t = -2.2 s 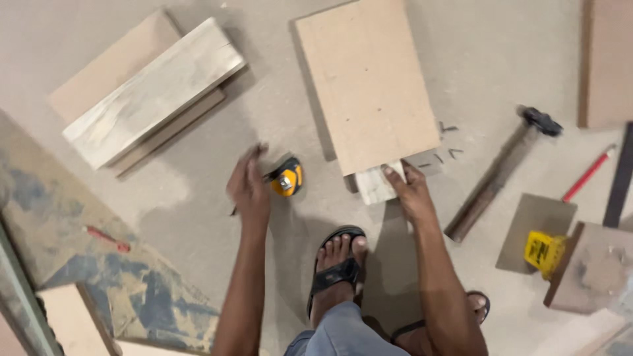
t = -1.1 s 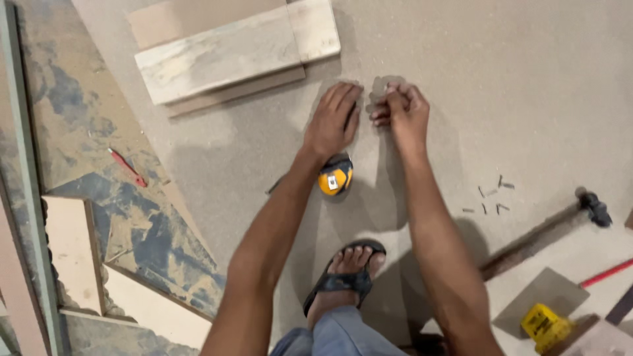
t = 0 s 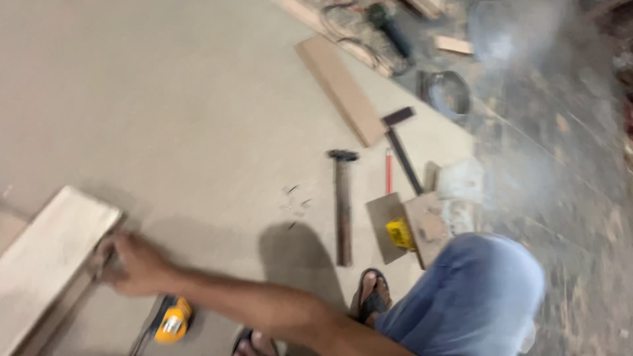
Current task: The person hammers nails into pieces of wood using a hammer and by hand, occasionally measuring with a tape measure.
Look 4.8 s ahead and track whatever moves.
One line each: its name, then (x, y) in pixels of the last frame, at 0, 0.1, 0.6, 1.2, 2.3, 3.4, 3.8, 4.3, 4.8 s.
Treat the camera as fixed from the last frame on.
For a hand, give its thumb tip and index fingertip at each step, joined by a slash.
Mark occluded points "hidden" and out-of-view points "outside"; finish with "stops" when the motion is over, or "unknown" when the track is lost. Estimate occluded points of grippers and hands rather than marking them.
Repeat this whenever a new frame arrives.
long pale wood block: (44, 269) (50, 265) (106, 192) (141, 190) (173, 137) (162, 134) stops
thin tan MDF panel: (10, 229) (17, 228) (58, 175) (84, 188) (239, 99) (253, 120) (239, 114) (215, 107) (224, 111)
left hand: (110, 195)/(89, 201) (110, 206)/(90, 213) (93, 257)/(77, 257) (97, 254)/(116, 260) (217, 184)/(215, 178) (211, 165)/(213, 168) (226, 157)/(231, 159) (226, 156)/(231, 157) (214, 162)/(216, 166)
right hand: (106, 272)/(111, 251) (107, 267)/(118, 242) (182, 163)/(201, 156) (201, 173)/(203, 168) (245, 125)/(223, 112) (254, 150)/(235, 132) (257, 154)/(239, 133) (255, 150)/(241, 132) (255, 151)/(254, 129)

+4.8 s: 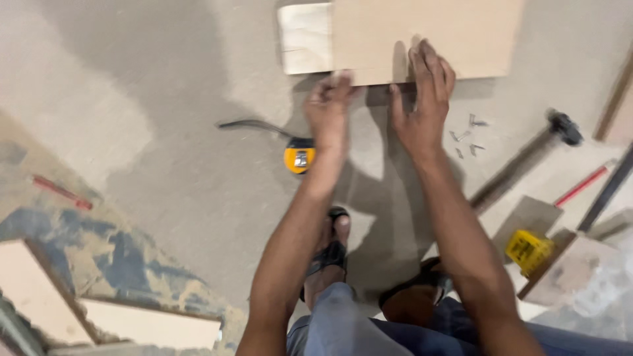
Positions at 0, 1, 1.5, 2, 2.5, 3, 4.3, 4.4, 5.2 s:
thin tan MDF panel: (425, 32) (425, 45) (425, 3) (534, 86) (468, 96) (470, 145) (504, 161) (491, 160) (476, 153)
white plastic tub of nails: hidden hidden hidden hidden hidden hidden (524, 286) (521, 298) (537, 255)
left hand: (346, 74)/(344, 78) (318, 39)/(312, 41) (313, 11)/(303, 10) (403, 105)/(399, 106) (365, 104)/(361, 110) (385, 157)/(367, 171) (433, 157)/(455, 143) (425, 142)/(452, 125) (422, 170)/(418, 134)
right hand: (407, 84)/(426, 54) (455, 64)/(444, 62) (462, 20)/(449, 18) (541, 121)/(539, 113) (491, 107)/(480, 111) (519, 175)/(527, 173) (484, 301)/(516, 315) (494, 302)/(509, 307) (507, 229)/(516, 228)

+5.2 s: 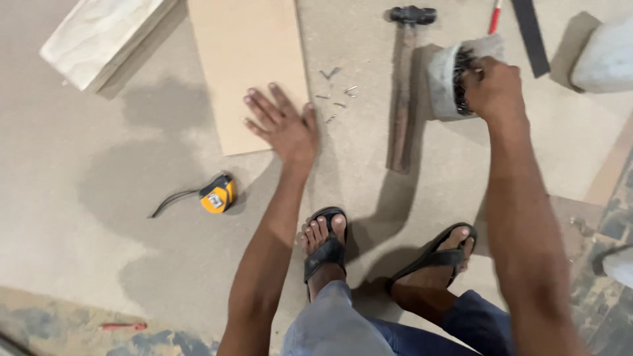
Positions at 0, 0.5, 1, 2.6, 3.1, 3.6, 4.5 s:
white plastic tub of nails: (465, 79) (453, 76) stops
ball-peen hammer with wooden handle: (404, 87) (404, 87) (404, 87) (404, 87) (404, 87) (377, 93) (345, 86)
small bunch of steel nails: hidden hidden (480, 77) (333, 19) stops
left hand: (311, 104)/(269, 84) (320, 105)/(277, 82) (301, 89)/(280, 63) (315, 65)/(317, 51) unknown
right hand: (464, 75)/(475, 65) (473, 76)/(482, 62) (488, 79)/(489, 72) (399, 71)/(419, 39) (390, 111)/(393, 101) (366, 120)/(370, 108) (344, 119)/(349, 102)

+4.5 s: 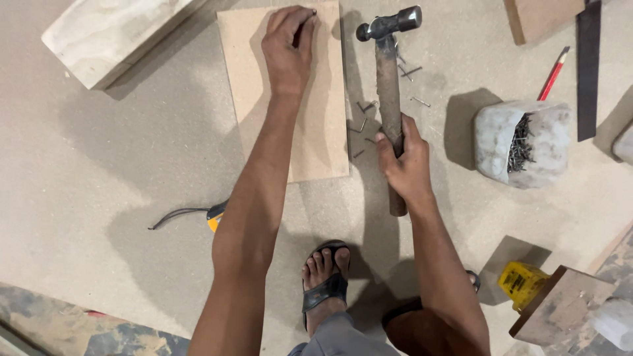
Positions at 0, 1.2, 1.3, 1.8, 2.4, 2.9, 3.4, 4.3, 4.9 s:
ball-peen hammer with wooden handle: (390, 104) (397, 89) (394, 90) (383, 54) (368, 63) (377, 69) (458, 101) (392, 91) (335, 45)
steel nail: (315, 12) (318, 13) (319, 15) (320, 14) (320, 27) (307, 25) (318, 11) stops
left hand: (312, 19)/(310, 10) (316, 19)/(314, 11) (316, 19)/(314, 11) (315, 23)/(315, 12) (316, 26)/(314, 17) (307, 31)/(307, 21) (390, 45)/(394, 34) (276, 19)/(273, 10) (280, 19)/(276, 10)
right hand: (380, 136)/(388, 117) (387, 117)/(395, 118) (387, 117)/(395, 116) (386, 103)/(399, 86) (377, 104)/(392, 91) (385, 113)/(397, 103) (439, 129)/(442, 128) (385, 126)/(388, 124) (353, 94)/(364, 80)

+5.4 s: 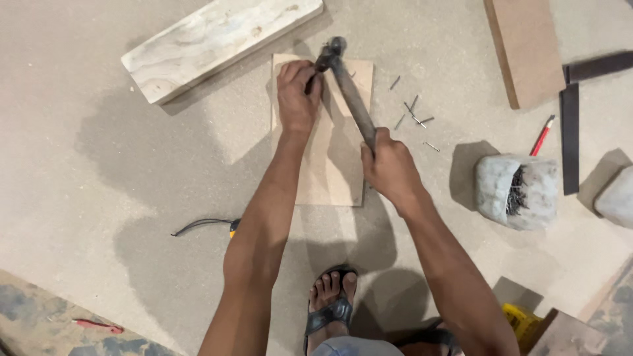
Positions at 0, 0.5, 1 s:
thin tan MDF panel: (322, 133) (322, 133) (334, 97)
ball-peen hammer with wooden handle: (358, 111) (366, 106) (465, 158)
left hand: (319, 76)/(318, 71) (321, 72)/(320, 67) (335, 36)/(326, 22)
right hand: (366, 140)/(378, 138) (372, 140)/(384, 134) (443, 179)/(442, 181)

